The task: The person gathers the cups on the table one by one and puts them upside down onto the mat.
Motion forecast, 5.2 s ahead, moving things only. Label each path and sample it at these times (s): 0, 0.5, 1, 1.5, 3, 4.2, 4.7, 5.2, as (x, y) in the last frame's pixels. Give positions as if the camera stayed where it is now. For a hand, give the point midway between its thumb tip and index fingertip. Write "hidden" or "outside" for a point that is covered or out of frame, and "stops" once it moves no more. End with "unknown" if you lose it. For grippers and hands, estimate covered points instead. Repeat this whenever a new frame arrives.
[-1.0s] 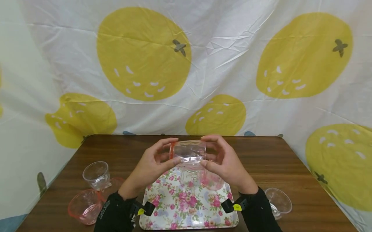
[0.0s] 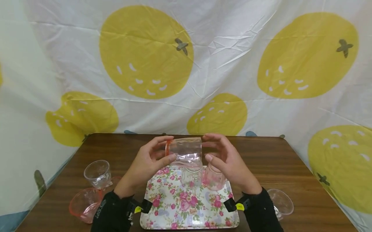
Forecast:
pink transparent cup: (184, 151) (179, 149) (173, 148) (168, 149) (160, 148) (165, 160) (166, 165) (168, 170)
left hand: (172, 145) (168, 143) (163, 143) (158, 142) (157, 141) (165, 151) (167, 155) (169, 159)
right hand: (201, 143) (205, 141) stops

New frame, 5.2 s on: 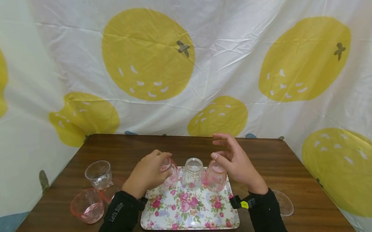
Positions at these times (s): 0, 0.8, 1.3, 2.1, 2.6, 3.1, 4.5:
pink transparent cup: (115, 190) (115, 190) (115, 190) (115, 190) (115, 190) (116, 195) (132, 167)
left hand: (170, 160) (171, 163) (173, 163) (170, 160) (143, 164) (126, 182) (134, 161)

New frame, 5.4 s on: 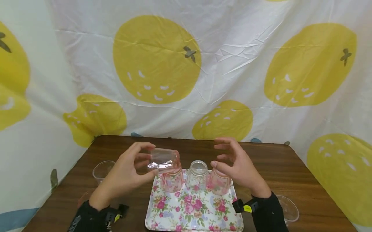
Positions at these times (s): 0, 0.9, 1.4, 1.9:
pink transparent cup: (163, 160) (185, 164) (198, 167) (201, 168)
left hand: (156, 156) (174, 159) (185, 161) (188, 162)
right hand: (209, 148) (202, 155) (205, 159) (205, 160)

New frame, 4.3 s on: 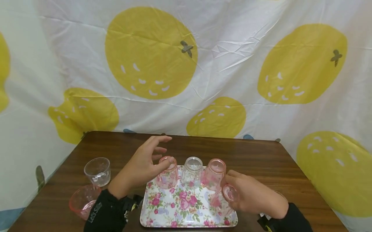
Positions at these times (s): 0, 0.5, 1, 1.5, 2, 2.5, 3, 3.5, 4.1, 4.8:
clear faceted cup: (273, 205) (273, 205) (273, 205) (273, 205) (272, 205) (272, 205) (270, 203) (270, 184) (246, 164) (215, 157)
right hand: (219, 191) (216, 195) (214, 196) (226, 186) (250, 192) (256, 196) (256, 194) (258, 177) (241, 158) (220, 151)

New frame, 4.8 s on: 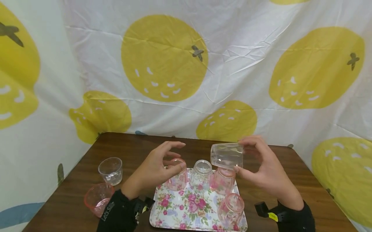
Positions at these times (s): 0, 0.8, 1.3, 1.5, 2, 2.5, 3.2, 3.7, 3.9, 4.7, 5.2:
clear faceted cup: (227, 156) (203, 159) (197, 158) (195, 158) (195, 157) (196, 157) (206, 182) (211, 191) (213, 193) (213, 196) (214, 196)
left hand: (183, 152) (184, 153) (183, 152) (183, 152) (181, 152) (187, 152) (208, 179) (212, 186) (213, 187) (214, 188) (180, 161)
right hand: (230, 153) (208, 155) (202, 157) (200, 157) (208, 152) (256, 136) (262, 137) (260, 138) (258, 138) (253, 138) (251, 138)

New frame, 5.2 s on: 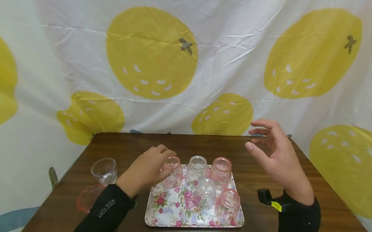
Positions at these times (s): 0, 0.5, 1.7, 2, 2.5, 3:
clear faceted cup: (105, 172) (105, 172) (108, 164) (118, 158) (134, 148) (158, 140)
left hand: (173, 159) (123, 158) (118, 159) (125, 154) (137, 143) (158, 137)
right hand: (242, 133) (240, 133) (239, 134) (238, 134) (236, 134) (235, 133)

